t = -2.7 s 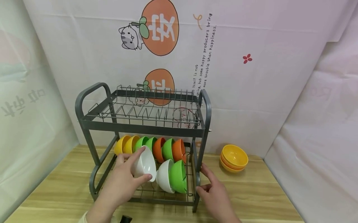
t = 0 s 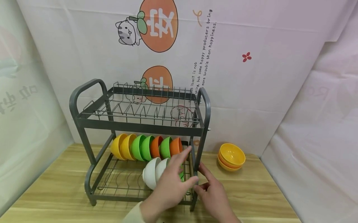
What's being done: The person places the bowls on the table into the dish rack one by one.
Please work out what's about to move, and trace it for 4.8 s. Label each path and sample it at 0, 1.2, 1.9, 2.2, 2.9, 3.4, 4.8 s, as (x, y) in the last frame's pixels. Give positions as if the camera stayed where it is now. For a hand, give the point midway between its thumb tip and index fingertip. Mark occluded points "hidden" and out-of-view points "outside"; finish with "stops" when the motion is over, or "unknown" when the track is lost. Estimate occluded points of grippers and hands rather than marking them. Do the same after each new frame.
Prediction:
yellow plastic bowl: (232, 154) (232, 154) (233, 158) (233, 159) (233, 160) (236, 157) (198, 175)
orange plastic bowl: (230, 166) (230, 166) (229, 170) (229, 171) (229, 171) (232, 173) (232, 173)
yellow plastic bowl: (229, 169) (229, 169) (228, 173) (229, 174) (229, 175) (232, 176) (232, 176)
left hand: (198, 160) (206, 164) (206, 164) (206, 164) (205, 164) (205, 164) (194, 164)
right hand: (200, 173) (244, 156) (244, 161) (244, 161) (246, 158) (250, 155) (213, 165)

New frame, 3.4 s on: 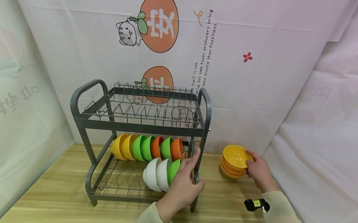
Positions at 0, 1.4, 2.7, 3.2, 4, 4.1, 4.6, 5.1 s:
yellow plastic bowl: (237, 157) (199, 176) (133, 164) (139, 168) (143, 174) stops
left hand: (206, 164) (194, 164) (146, 161) (151, 170) (155, 170) (155, 169) (153, 168) (153, 160)
right hand: (250, 156) (214, 166) (201, 167) stops

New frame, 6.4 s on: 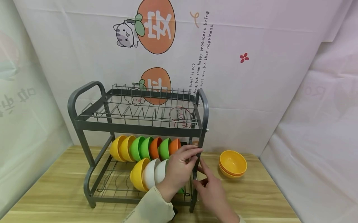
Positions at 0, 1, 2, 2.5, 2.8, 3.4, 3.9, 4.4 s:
yellow plastic bowl: (233, 162) (232, 162) (234, 161) (231, 162) (223, 168) (207, 178) (194, 179) (159, 167)
left hand: (205, 154) (204, 153) (204, 153) (204, 153) (204, 153) (196, 168) (185, 170) (154, 160)
right hand: (199, 168) (243, 163) (247, 159) (243, 160) (235, 166) (219, 175) (206, 173) (200, 167)

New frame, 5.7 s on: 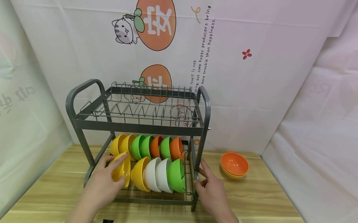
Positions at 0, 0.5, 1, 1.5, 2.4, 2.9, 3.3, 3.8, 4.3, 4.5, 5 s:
yellow plastic bowl: (122, 170) (129, 172) (129, 173) (128, 173) stops
left hand: (130, 166) (139, 169) (139, 169) (137, 169) (163, 156) (205, 156) stops
right hand: (201, 168) (200, 168) (201, 169) (200, 168) (201, 168) (201, 169) (201, 168) (244, 157) (245, 165) (247, 166) (252, 164)

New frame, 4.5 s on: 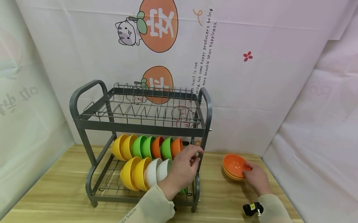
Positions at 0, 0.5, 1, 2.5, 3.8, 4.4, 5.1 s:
orange plastic bowl: (236, 166) (238, 166) (236, 164) (189, 175) (115, 161) (118, 170) (119, 172)
left hand: (205, 156) (205, 156) (205, 157) (185, 168) (127, 168) (130, 171) (128, 169)
right hand: (248, 167) (252, 165) (248, 165) (217, 166) (202, 167) stops

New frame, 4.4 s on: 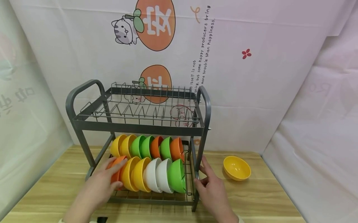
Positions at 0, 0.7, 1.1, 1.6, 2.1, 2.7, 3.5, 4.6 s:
left hand: (129, 171) (126, 169) (126, 169) (125, 166) (178, 163) (207, 156) stops
right hand: (201, 166) (202, 166) (201, 166) (201, 166) (202, 166) (202, 167) (251, 163) (244, 169)

